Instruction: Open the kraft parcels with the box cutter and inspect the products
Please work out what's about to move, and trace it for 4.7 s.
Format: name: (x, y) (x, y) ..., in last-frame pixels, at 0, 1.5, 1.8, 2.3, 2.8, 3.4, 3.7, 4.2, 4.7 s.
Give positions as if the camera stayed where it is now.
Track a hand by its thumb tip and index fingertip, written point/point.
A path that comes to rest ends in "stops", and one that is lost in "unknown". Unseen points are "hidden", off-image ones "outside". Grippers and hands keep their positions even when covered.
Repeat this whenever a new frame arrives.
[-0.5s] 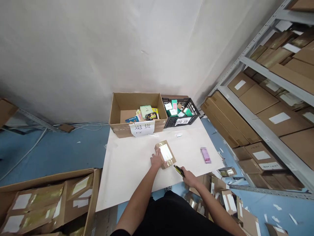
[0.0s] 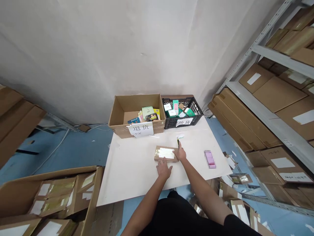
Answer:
small kraft cardboard parcel: (166, 154) (166, 151) (169, 154) (166, 157) (165, 156) (165, 156) (166, 156) (172, 157) (160, 160)
yellow and black box cutter: (179, 145) (178, 150) (177, 140) (178, 144) (183, 156) (184, 158) (187, 158) (179, 146) (173, 158)
left hand: (170, 166)/(164, 157) (163, 155)/(159, 152) (163, 160)/(165, 153) (167, 163)/(164, 153) (168, 162)/(165, 153) (168, 162)/(165, 153) (168, 159)/(164, 153) (172, 165)/(169, 158) (156, 169)/(154, 162)
right hand: (174, 150)/(180, 143) (172, 151)/(176, 152) (174, 142)/(177, 143) (174, 147)/(178, 147) (179, 152)/(182, 158) (180, 154)/(184, 160) (184, 153)/(185, 160) (176, 146)/(178, 148) (172, 152)/(171, 158)

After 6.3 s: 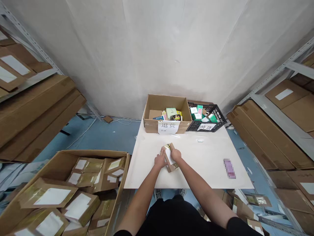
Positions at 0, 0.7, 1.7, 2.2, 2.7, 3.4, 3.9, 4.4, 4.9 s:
yellow and black box cutter: (170, 149) (169, 148) (185, 160) (190, 157) (189, 162) (191, 167) (185, 150) (182, 160) (189, 158)
left hand: (169, 165)/(166, 150) (168, 164)/(166, 149) (171, 163)/(166, 150) (173, 159)/(173, 151) (173, 160)/(173, 152) (173, 160)/(173, 152) (166, 159)/(164, 154) (166, 161)/(173, 152) (172, 160)/(174, 152)
right hand: (170, 152)/(170, 145) (170, 150)/(169, 144) (180, 162)/(187, 155) (188, 152)/(187, 155) (185, 155)/(186, 161) (185, 160)/(187, 166) (179, 149)/(182, 152) (176, 160)/(181, 160) (186, 150)/(186, 156)

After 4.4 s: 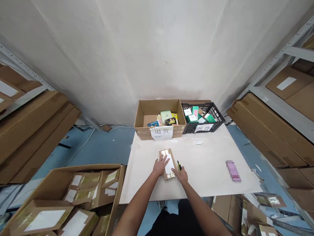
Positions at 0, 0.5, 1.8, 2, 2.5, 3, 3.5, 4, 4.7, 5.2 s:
small kraft cardboard parcel: (168, 164) (168, 163) (170, 162) (171, 163) (180, 166) (178, 165) (180, 165) stops
yellow and black box cutter: (179, 168) (186, 166) (207, 165) (207, 160) (211, 165) stops
left hand: (163, 170)/(170, 159) (169, 168)/(171, 159) (168, 164)/(165, 157) (171, 164)/(166, 159) (176, 165)/(174, 170) (170, 166)/(169, 167) (183, 172)/(181, 172) (183, 191)/(181, 179) (183, 186)/(183, 184) (182, 184)/(183, 182)
right hand: (173, 168)/(180, 167) (184, 156)/(184, 162) (207, 163)/(208, 161) (201, 161)/(203, 158) (183, 161)/(186, 151) (184, 164)/(183, 153) (186, 166)/(184, 163) (186, 160)/(183, 150) (183, 179)/(180, 161) (186, 164)/(182, 154)

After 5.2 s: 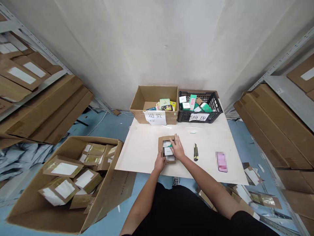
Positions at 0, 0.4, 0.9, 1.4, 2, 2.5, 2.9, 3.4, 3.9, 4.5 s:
small kraft cardboard parcel: (168, 149) (168, 149) (166, 146) (152, 144) (148, 144) stops
green and white product box: (168, 149) (167, 148) (169, 146) (174, 141) (175, 146) (177, 146) (176, 145) (175, 147) (174, 148) (177, 148)
white cup with silver lid: hidden hidden hidden hidden hidden hidden hidden (175, 144) (175, 145) (185, 129)
clear plastic wrap: (168, 151) (168, 150) (168, 148) (170, 142) (168, 158) stops
left hand: (166, 164)/(167, 163) (166, 164)/(167, 163) (165, 160)/(166, 159) (149, 156)/(149, 156) (159, 149)/(162, 142) (174, 148)/(178, 142) (172, 139)/(169, 131) (172, 141)/(174, 139) (173, 152)/(172, 141) (175, 135)/(167, 120)
right hand: (171, 147)/(169, 138) (166, 146)/(167, 140) (168, 149)/(167, 139) (177, 142)/(176, 134) (178, 148)/(173, 141) (177, 151)/(180, 140) (176, 148)/(178, 140) (180, 144)/(177, 141) (174, 148)/(176, 143) (185, 123)/(188, 108)

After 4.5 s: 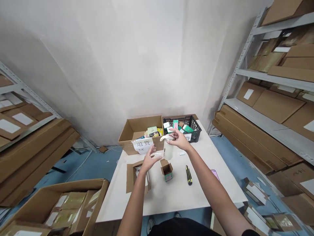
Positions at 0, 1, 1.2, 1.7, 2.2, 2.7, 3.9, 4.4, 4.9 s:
green and white product box: (167, 172) (167, 172) (167, 172) (167, 172) (167, 172) (167, 172) (170, 164) stops
white cup with silver lid: (168, 147) (166, 142) (167, 142) (166, 141) (169, 142) (164, 155) (170, 163) hidden hidden
left hand: (162, 156)/(155, 143) (168, 139)/(154, 124) (169, 138)/(156, 124) (167, 138)/(153, 125) (170, 141)/(162, 127) (166, 154)/(162, 145) (168, 164)/(166, 159) (168, 163)/(168, 159) (168, 169)/(169, 162)
right hand: (167, 142)/(168, 130) (165, 157)/(174, 134) (166, 156)/(174, 135) (164, 153)/(174, 134) (165, 152)/(175, 135) (171, 165)/(173, 159) (174, 161)/(175, 164) (173, 167)/(172, 164) (174, 167)/(172, 164)

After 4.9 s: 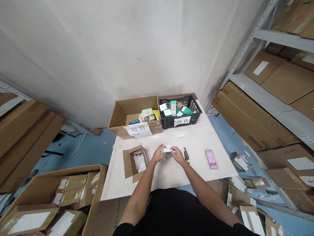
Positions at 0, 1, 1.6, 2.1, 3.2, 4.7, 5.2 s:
small kraft cardboard parcel: (137, 161) (137, 161) (137, 161) (137, 161) (142, 162) outside outside
green and white product box: (167, 151) (168, 142) (175, 104) (173, 106) (173, 106) hidden hidden
left hand: (166, 155)/(166, 147) (167, 143)/(165, 138) (172, 103)/(170, 95) (159, 110)/(160, 103) (136, 178)/(139, 176) outside outside
right hand: (172, 153)/(170, 150) (170, 143)/(171, 140) (177, 102)/(178, 100) (171, 111)/(171, 104) (148, 174)/(145, 173) outside outside

